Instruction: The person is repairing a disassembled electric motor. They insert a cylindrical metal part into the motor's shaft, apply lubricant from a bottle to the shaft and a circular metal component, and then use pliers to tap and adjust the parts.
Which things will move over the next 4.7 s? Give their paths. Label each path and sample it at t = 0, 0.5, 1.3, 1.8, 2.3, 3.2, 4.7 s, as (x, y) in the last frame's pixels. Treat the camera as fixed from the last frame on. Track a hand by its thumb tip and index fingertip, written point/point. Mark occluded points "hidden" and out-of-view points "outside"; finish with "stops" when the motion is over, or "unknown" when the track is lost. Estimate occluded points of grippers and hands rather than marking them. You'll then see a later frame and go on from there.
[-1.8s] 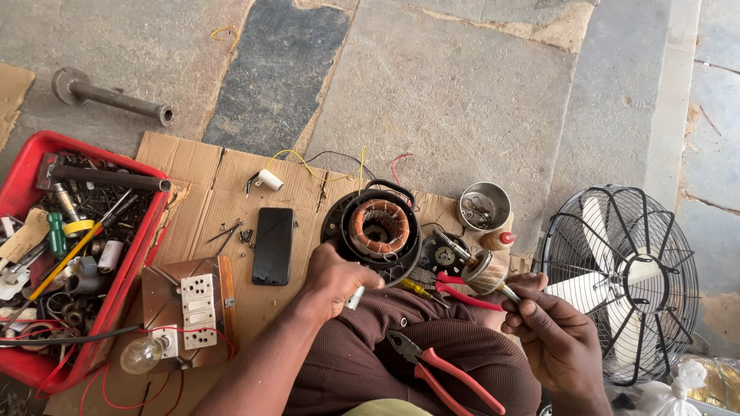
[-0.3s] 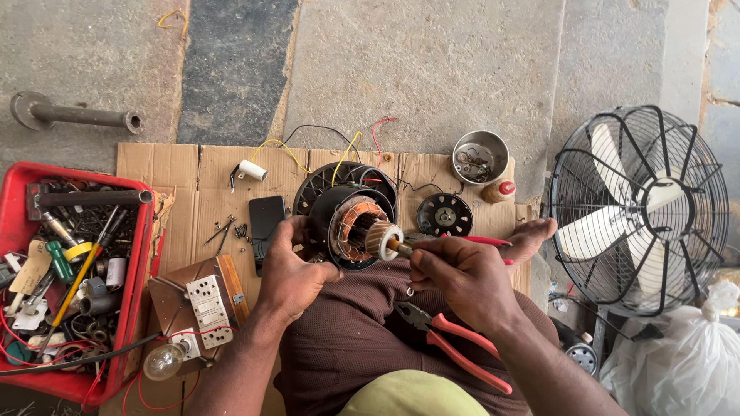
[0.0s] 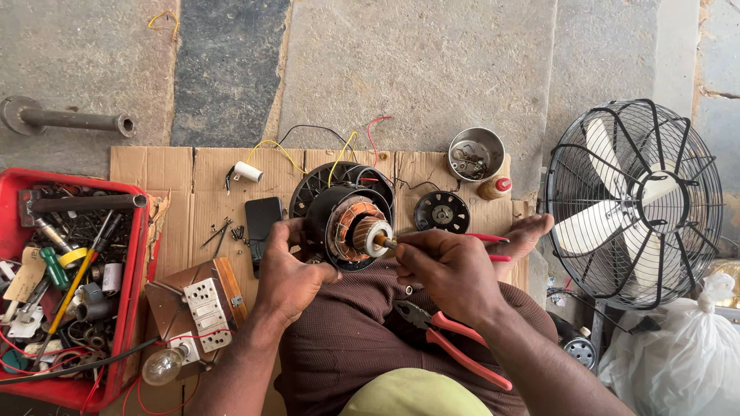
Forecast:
cylindrical rotor with steel shaft: (373, 237) (363, 233) (358, 230) stops
left hand: (337, 274)/(303, 224) (338, 274)/(306, 225) (336, 274)/(306, 226) (335, 272)/(307, 224) (333, 273)/(306, 225) (333, 273)/(303, 224) (349, 245)/(312, 216)
right hand: (403, 250)/(398, 242) (381, 240)/(379, 237) (369, 237)/(371, 229) (371, 239)/(378, 233) (374, 232)/(397, 258) (369, 243)/(360, 238) (377, 257)/(376, 219)

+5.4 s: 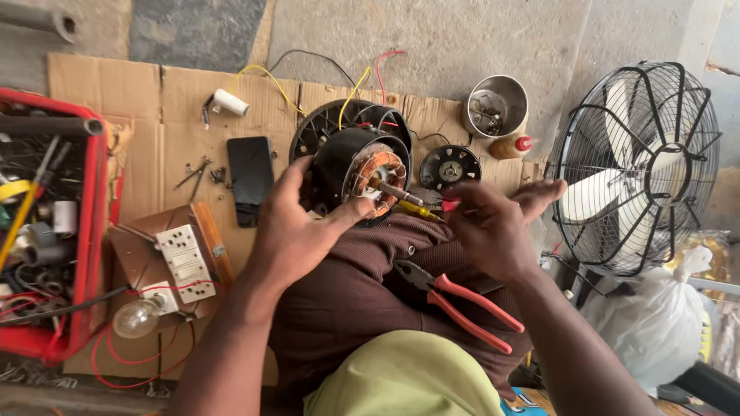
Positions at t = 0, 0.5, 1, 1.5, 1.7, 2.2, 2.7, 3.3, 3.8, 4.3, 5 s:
small amber spacer sleeve: hidden hidden (393, 80) (437, 206) (425, 207) (402, 196) (379, 184) stops
left hand: (362, 208)/(324, 164) (273, 252)/(263, 242) (291, 252)/(282, 244) (290, 256)/(286, 248) stops
right hand: (446, 216)/(443, 196) (420, 118)/(422, 113) (389, 71)/(389, 56) (439, 221)/(443, 200) (425, 224)/(431, 203) (382, 207)/(392, 180) (415, 258)/(410, 244) (454, 220)/(451, 215) (421, 221)/(426, 213) (400, 210)/(404, 186) (501, 180)/(502, 169)

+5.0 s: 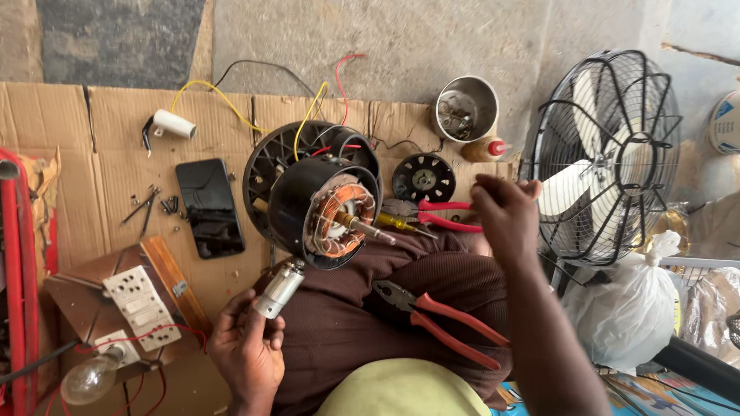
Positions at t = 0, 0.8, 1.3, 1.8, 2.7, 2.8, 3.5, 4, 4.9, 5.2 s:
right hand: (476, 194)/(476, 180) (416, 169)/(423, 155) (402, 165)/(405, 155) (451, 158)/(456, 151) (445, 158)/(451, 157) (450, 170)/(457, 170) (411, 256)/(412, 235) (395, 259)/(403, 236) (342, 247)/(346, 219) (374, 252)/(387, 239)

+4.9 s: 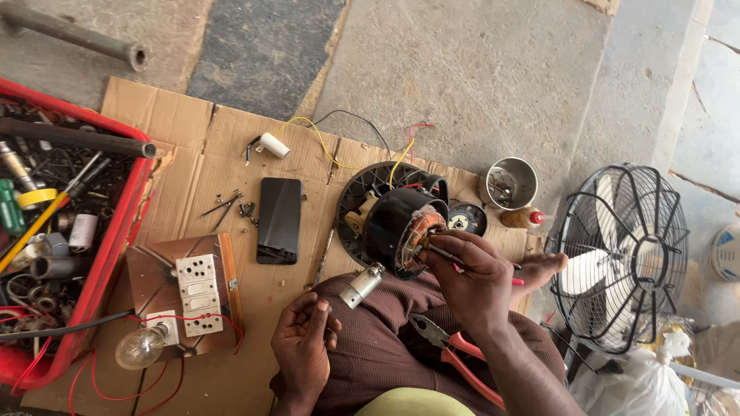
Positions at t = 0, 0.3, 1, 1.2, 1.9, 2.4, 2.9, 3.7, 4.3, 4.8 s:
oil bottle with red cap: (520, 218) (520, 218) (520, 218) (520, 218) (520, 218) (520, 218) (520, 218) (566, 203) (511, 188) (494, 192)
left hand: (322, 302)/(319, 291) (323, 303)/(318, 292) (322, 303)/(318, 291) (322, 303)/(318, 291) (324, 297)/(321, 288) (401, 369)/(397, 337) (417, 279)/(379, 218) (422, 292)/(415, 220) (407, 268)/(377, 191) (407, 264)/(378, 196)
right hand: (424, 258)/(432, 237) (451, 266)/(458, 261) (447, 261)/(461, 253) (454, 247)/(458, 267) (476, 216)/(492, 206) (493, 222)/(483, 214) (570, 229)/(537, 229) (587, 183)/(555, 182) (530, 203)/(523, 178) (502, 212)/(511, 189)

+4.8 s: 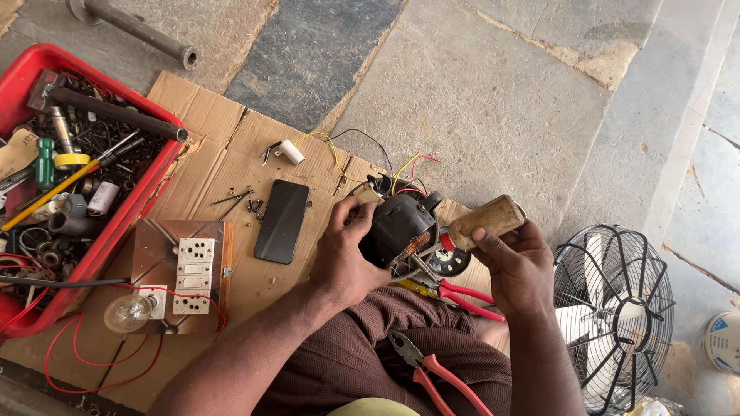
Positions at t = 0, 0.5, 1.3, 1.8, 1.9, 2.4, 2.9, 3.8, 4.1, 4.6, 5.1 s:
black motor housing with copper windings: (401, 231) (400, 231) (402, 227) (401, 227) (401, 228) (399, 227) (399, 227) (387, 227) (385, 224) (391, 236) (387, 234)
oil bottle with red cap: (483, 223) (479, 223) (481, 221) (482, 222) (483, 223) (496, 235) (502, 246) (479, 245) (498, 264) (510, 273) (523, 286)
left hand: (391, 268)/(375, 201) (392, 271)/(373, 201) (387, 267)/(375, 202) (386, 266)/(375, 202) (385, 266)/(374, 202) (393, 267)/(374, 203) (389, 267)/(373, 203) (386, 260)/(374, 198) (390, 257)/(379, 196) (412, 272)/(395, 209) (470, 281)/(456, 275)
right hand: (483, 233)/(495, 215) (473, 234)/(489, 214) (474, 233)/(495, 211) (474, 233)/(495, 211) (474, 234)/(496, 212) (487, 247)/(509, 223) (497, 258)/(517, 234) (497, 248)/(490, 238) (524, 267)/(507, 259) (542, 277)/(523, 266) (570, 292)/(547, 277)

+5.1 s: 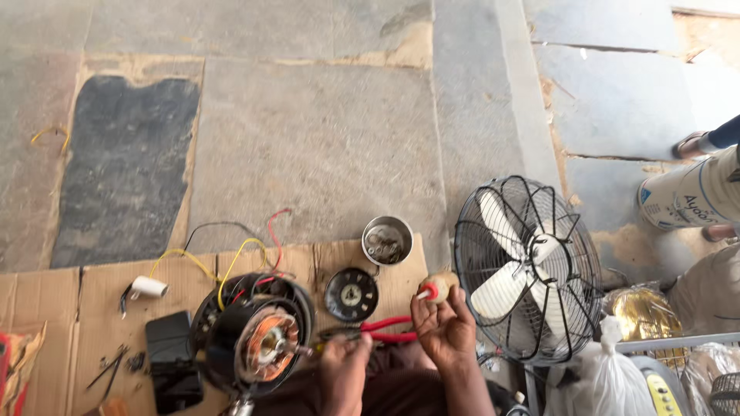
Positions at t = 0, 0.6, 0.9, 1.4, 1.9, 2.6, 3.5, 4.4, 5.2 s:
round black motor end cover: (350, 295) (360, 300) (397, 330) (416, 346) (413, 364) (403, 360) (397, 348) stops
oil bottle with red cap: (437, 287) (441, 285) (442, 294) (490, 315) (500, 320) (488, 327) (482, 332) (469, 334) (468, 331)
left hand: (367, 328)/(354, 326) (362, 304)/(356, 307) (389, 338)/(383, 319) (399, 380)/(388, 319) (401, 401)/(402, 326) (359, 344)/(415, 342) (341, 330)/(420, 332) (336, 330)/(415, 332) (333, 330)/(415, 334)
right hand: (458, 285)/(436, 279) (463, 281)/(447, 276) (466, 295)/(440, 287) (516, 326)/(483, 307) (531, 334)/(493, 313) (516, 342)/(471, 315) (479, 350)/(498, 320) (463, 354)/(488, 316) (464, 351)/(490, 317)

